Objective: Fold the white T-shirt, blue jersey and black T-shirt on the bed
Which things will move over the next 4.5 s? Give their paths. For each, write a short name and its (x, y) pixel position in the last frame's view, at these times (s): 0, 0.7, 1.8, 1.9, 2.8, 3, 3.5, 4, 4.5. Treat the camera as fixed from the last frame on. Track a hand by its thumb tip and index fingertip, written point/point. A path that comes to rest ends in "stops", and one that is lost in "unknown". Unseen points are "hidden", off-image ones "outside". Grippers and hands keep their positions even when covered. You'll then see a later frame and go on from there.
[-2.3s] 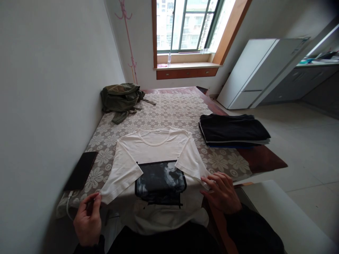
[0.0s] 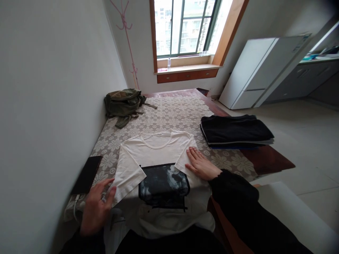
white T-shirt with dark print: (162, 180) (162, 180) (161, 175) stops
left hand: (115, 188)/(114, 181) (133, 151)/(130, 142) (136, 132)/(136, 134) (137, 132)/(136, 133) (139, 134)/(138, 134) (138, 133)/(139, 131) (141, 136)/(141, 136) (144, 139)/(145, 132) (124, 143)/(122, 143)
right hand: (186, 164)/(187, 151) (179, 144)/(181, 135) (172, 129)/(173, 129) (172, 129)/(174, 129) (172, 130)/(175, 132) (171, 129)/(170, 125) (173, 132)/(174, 133) (169, 137)/(167, 129) (188, 135)/(189, 135)

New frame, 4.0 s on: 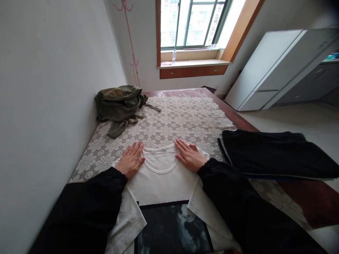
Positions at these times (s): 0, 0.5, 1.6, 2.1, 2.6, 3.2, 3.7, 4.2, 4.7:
left hand: (143, 158)/(144, 145) (115, 163)/(113, 162) (118, 169)/(110, 170) (113, 166)/(107, 169) (114, 162)/(108, 165) (116, 160)/(112, 162) (130, 158)/(128, 157) (137, 158)/(141, 155) (137, 157)/(142, 152)
right hand: (177, 155)/(173, 142) (202, 153)/(204, 153) (209, 159)/(208, 160) (211, 155)/(211, 157) (209, 153)/(210, 155) (207, 153)/(207, 154) (195, 148)/(194, 149) (184, 151)/(179, 150) (182, 154)/(176, 146)

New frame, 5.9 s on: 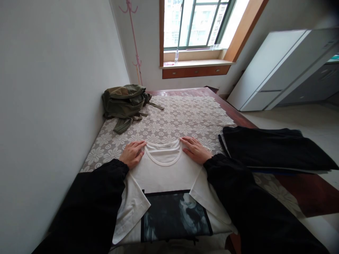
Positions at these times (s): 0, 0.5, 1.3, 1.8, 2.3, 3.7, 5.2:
black smartphone: hidden hidden (84, 187) (76, 197) (75, 199) (78, 193) (76, 196)
left hand: (143, 152)/(147, 144) (144, 152)/(145, 141) (86, 191)/(82, 177) (85, 197)/(59, 185) (78, 208)/(59, 195) (87, 190)/(68, 184) (152, 146)/(154, 143)
right hand: (184, 149)/(178, 140) (181, 151)/(179, 137) (181, 150)/(179, 137) (181, 150)/(178, 138) (180, 150)/(178, 138) (180, 150)/(178, 138) (177, 148)/(172, 144)

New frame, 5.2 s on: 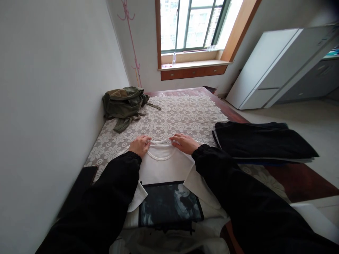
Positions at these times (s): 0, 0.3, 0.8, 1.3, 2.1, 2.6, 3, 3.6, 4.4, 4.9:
left hand: (150, 143)/(152, 140) (149, 143)/(150, 143) (148, 143)/(151, 144) (150, 144)/(152, 143) (157, 151)/(158, 147) (157, 151)/(159, 147) (156, 149)/(160, 149) (156, 149)/(161, 144) (158, 155)/(160, 148) (158, 154)/(160, 148)
right hand: (172, 144)/(168, 140) (171, 140)/(168, 140) (175, 140)/(170, 143) (171, 143)/(169, 142) (168, 149)/(164, 143) (168, 149)/(164, 143) (168, 149)/(162, 143) (168, 149)/(163, 140) (168, 152)/(164, 147) (169, 151)/(165, 148)

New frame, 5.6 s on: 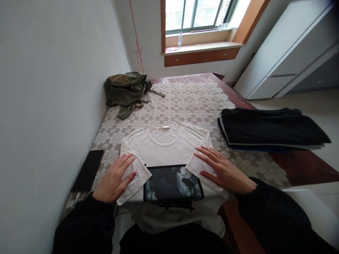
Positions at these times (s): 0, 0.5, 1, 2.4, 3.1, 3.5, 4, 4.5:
white T-shirt with dark print: (169, 178) (169, 178) (169, 178) (169, 180) (171, 199) (173, 198) (170, 174) (171, 170)
left hand: (135, 173)/(137, 158) (120, 218)/(124, 218) (136, 216)/(134, 212) (121, 229)/(122, 223) outside outside (96, 164)/(93, 161) (121, 132)/(116, 133)
right hand: (199, 171)/(192, 154) (231, 220)/(231, 228) (219, 232)/(215, 228) (233, 227)/(226, 222) outside outside/(323, 237) (246, 153)/(240, 152) (217, 122)/(216, 124)

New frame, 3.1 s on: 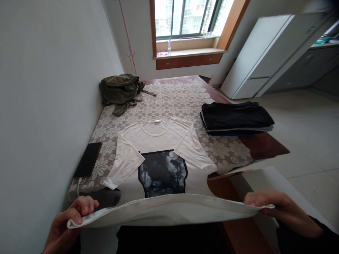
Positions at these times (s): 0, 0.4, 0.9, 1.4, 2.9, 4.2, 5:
white T-shirt with dark print: (162, 173) (162, 169) (161, 156) (163, 156) (160, 153) (161, 154) (159, 150)
left hand: (76, 225)/(78, 228) (41, 208)/(55, 211) (99, 145)/(96, 146) (118, 124)/(113, 126) (116, 122)/(115, 123) (116, 122)/(114, 123) (116, 150)/(114, 146)
right hand: (260, 210)/(252, 209) (265, 178)/(258, 179) (215, 132)/(213, 134) (198, 114)/(198, 115) (196, 113)/(196, 115) (194, 111)/(195, 114) (209, 139)/(209, 140)

